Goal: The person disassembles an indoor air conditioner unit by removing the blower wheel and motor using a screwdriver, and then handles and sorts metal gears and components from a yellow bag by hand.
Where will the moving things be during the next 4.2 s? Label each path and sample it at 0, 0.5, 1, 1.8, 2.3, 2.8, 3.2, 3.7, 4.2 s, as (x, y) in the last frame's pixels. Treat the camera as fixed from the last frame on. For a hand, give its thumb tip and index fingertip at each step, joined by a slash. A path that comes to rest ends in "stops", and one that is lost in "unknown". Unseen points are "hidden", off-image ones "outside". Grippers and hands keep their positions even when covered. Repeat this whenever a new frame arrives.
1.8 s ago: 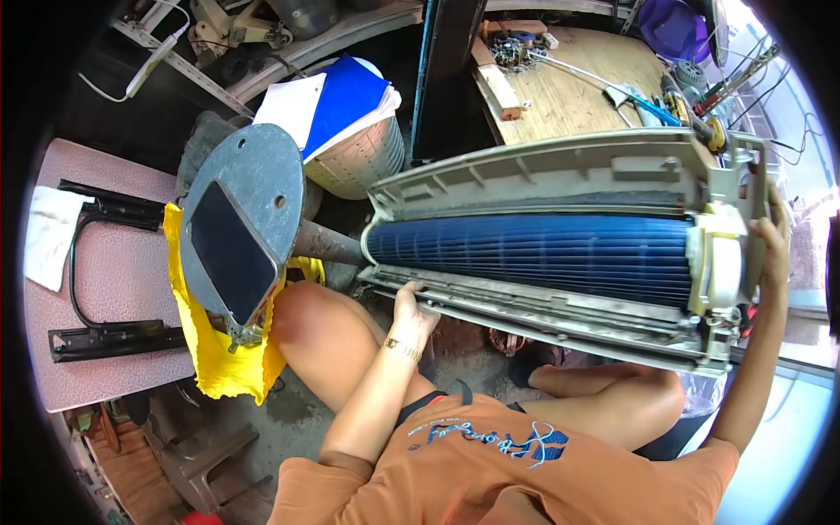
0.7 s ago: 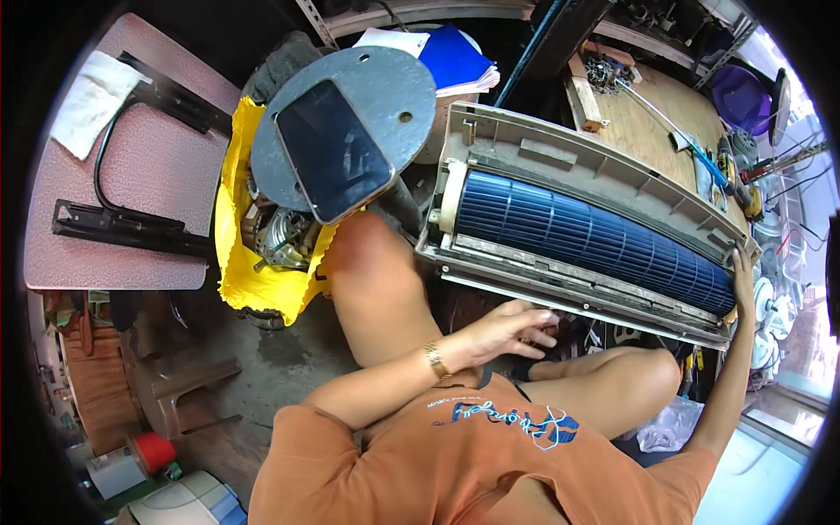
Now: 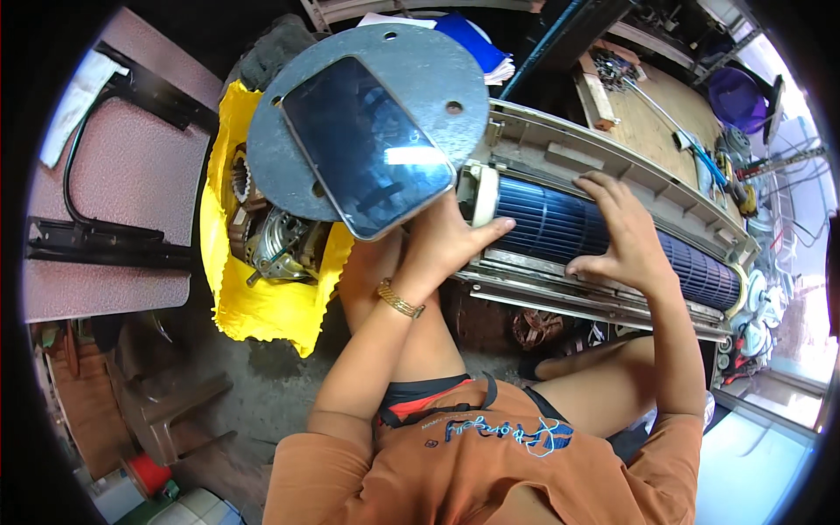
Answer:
air conditioner housing with blue blower wheel and motor: (606, 230) (583, 221) (599, 222) (580, 220) (583, 223) (583, 231) (577, 235) (587, 242) (596, 241)
cream plastic bearing bracket: (486, 198) (506, 239) (470, 225) (500, 244) (516, 255) (516, 248) (524, 243) (499, 230) (476, 204)
left hand: (508, 227)/(454, 162) (502, 239)/(470, 172) (474, 239)/(465, 192) (452, 192)/(443, 169) (454, 186)/(434, 161) (460, 175)/(432, 152) (456, 192)/(444, 167) (467, 257)/(464, 237) (463, 209)/(455, 194)
right hand: (570, 269)/(582, 179) (563, 265)/(558, 187) (555, 263)/(550, 187) (564, 267)/(561, 190) (499, 206)/(503, 161) (481, 199)/(492, 177) (478, 192)/(475, 171) (468, 186)/(484, 171) (475, 159)/(470, 155)

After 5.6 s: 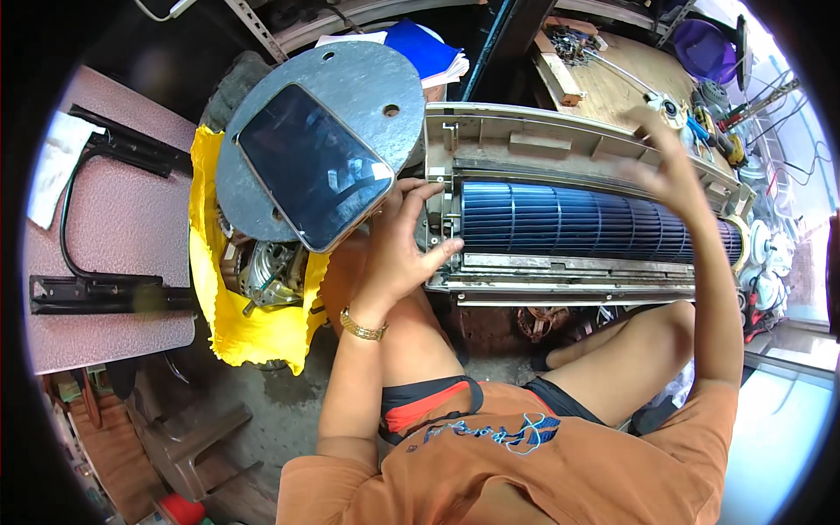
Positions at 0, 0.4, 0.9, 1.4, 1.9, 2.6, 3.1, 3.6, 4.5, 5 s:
air conditioner housing with blue blower wheel and motor: (584, 217) (617, 231) (655, 239) (648, 232) (648, 229) (659, 227) (668, 231) (667, 232) (616, 232) (608, 224)
left hand: (455, 244)/(442, 190) (464, 249)/(472, 179) (490, 264)/(464, 170) (455, 187)/(458, 163) (450, 172)/(454, 156) (467, 248)/(486, 169) (492, 231)/(476, 162) (459, 248)/(478, 171) (464, 179)/(465, 153) (503, 289)/(485, 172)
right hand: (617, 171)/(624, 117) (576, 253)/(572, 184) (588, 262)/(593, 204) (602, 268)/(594, 182) (600, 271)/(572, 190) (741, 248)/(747, 241) (743, 246)/(748, 246) (742, 244)/(746, 244) (748, 250)/(743, 242) (752, 247)/(744, 237)

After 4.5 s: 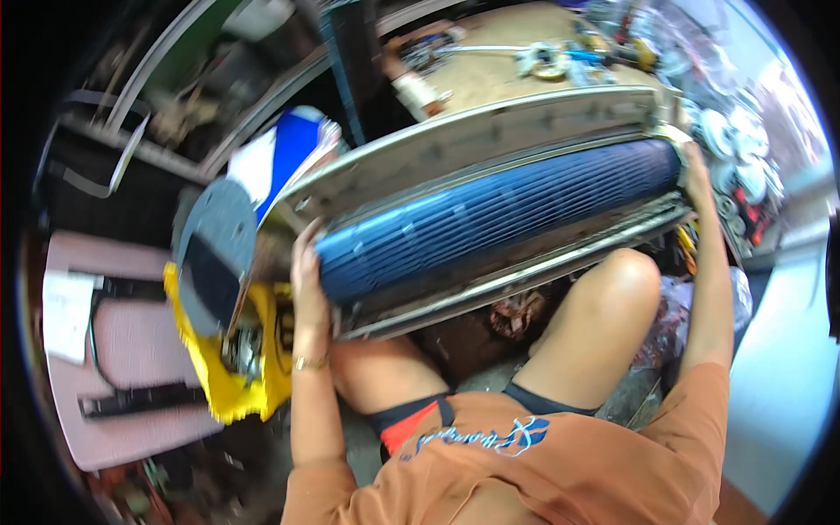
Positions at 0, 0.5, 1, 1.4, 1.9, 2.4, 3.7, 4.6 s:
air conditioner housing with blue blower wheel and motor: (499, 213) (496, 207) (493, 217) (500, 215) (512, 209) (542, 202) (450, 419) (522, 284)
black rubber ring: hidden hidden hidden hidden hidden hidden (648, 345) (540, 144)
left hand: (311, 250)/(320, 223) (380, 318)/(318, 239) (365, 316)/(328, 255) (372, 314)/(329, 258) (354, 284)/(303, 258) (341, 283)/(345, 276) (465, 460)/(460, 468) (430, 164)/outside
right hand: (686, 144)/(681, 138) (690, 138)/(680, 134) (684, 143)/(675, 139) (688, 144)/(673, 142) (686, 142)/(667, 152) (706, 107)/(694, 123) (582, 416)/(748, 117) (586, 206)/(605, 140)

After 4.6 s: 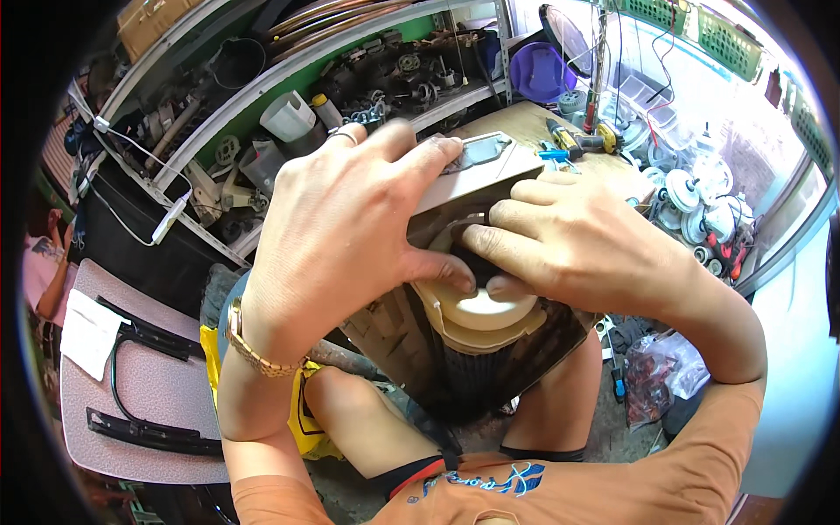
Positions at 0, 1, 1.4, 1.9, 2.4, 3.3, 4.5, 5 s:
air conditioner housing with blue blower wheel and motor: (472, 315) (482, 314) (492, 316) (473, 310) (424, 303) (412, 277) (414, 268) (423, 306)
black rubber ring: (478, 255) (607, 140) hidden hidden hidden hidden hidden hidden
left hand: (433, 266)/(450, 137) (441, 310)/(476, 154) (429, 311)/(483, 170) (438, 303)/(455, 157) (414, 263)/(420, 146) (370, 204)/(377, 153) (367, 232)/(360, 175) (371, 335)/(379, 278)
right hand: (502, 279)/(508, 247) (601, 138)/(572, 113) (592, 193)/(576, 187) (613, 199)/(607, 183) (507, 143)/(499, 127) (457, 125)/(458, 126) (480, 171)/(479, 149) (540, 275)/(552, 218)

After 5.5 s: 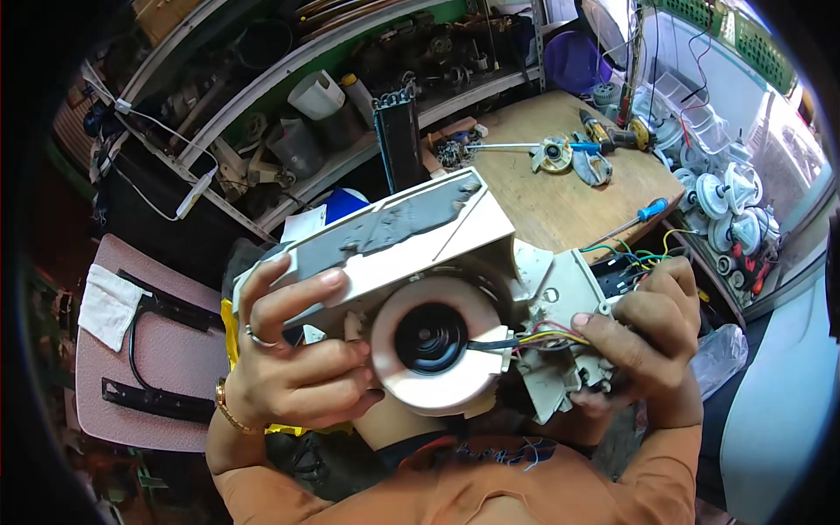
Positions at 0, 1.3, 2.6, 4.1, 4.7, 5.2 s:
air conditioner housing with blue blower wheel and motor: (433, 308) (438, 300) (386, 319) (455, 284) (412, 275) (414, 269)
left hand: (369, 384)/(353, 381) (369, 208)/(387, 152) (368, 192)/(385, 178) (372, 154)/(375, 141) (292, 162)/(298, 135) (281, 186)/(294, 164)
right hand: (568, 403)/(582, 327) (599, 231)/(580, 177) (423, 276)/(397, 260) (586, 190)/(600, 156) (467, 131)/(476, 118) (562, 164)/(568, 159)

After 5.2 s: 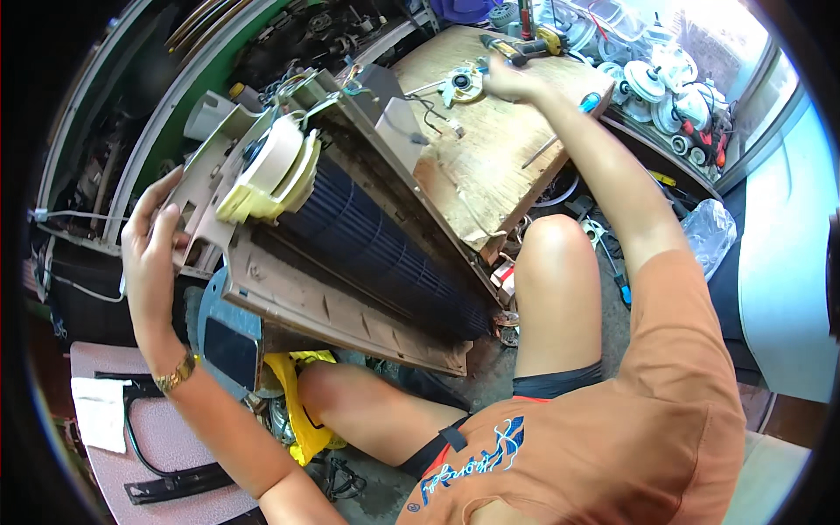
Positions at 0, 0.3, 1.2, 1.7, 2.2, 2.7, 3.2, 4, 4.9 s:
air conditioner housing with blue blower wheel and motor: (341, 236) (354, 216) (294, 248) (315, 275) (318, 274) (312, 282) (270, 335) (317, 302) (324, 241)
long screwdriver with blue handle: (567, 126) (567, 126) (603, 172) (426, 354) (423, 355) (420, 362) (461, 392) (400, 391) (299, 414)
left hand: (171, 204)/(181, 177) (146, 219)/(165, 189) (129, 279)/(155, 201) (122, 263)/(181, 219) (127, 258)/(178, 225) (126, 261)/(176, 225) (141, 306)/(194, 243) (134, 250)/(182, 213) (144, 228)/(174, 217)
right hand: (479, 80)/(485, 75) (529, 117)/(515, 99) (654, 251)/(654, 207) (500, 435)/(478, 401) (502, 440)/(479, 403) (500, 444)/(465, 417) (487, 522)/(484, 422) (525, 490)/(447, 452) outside

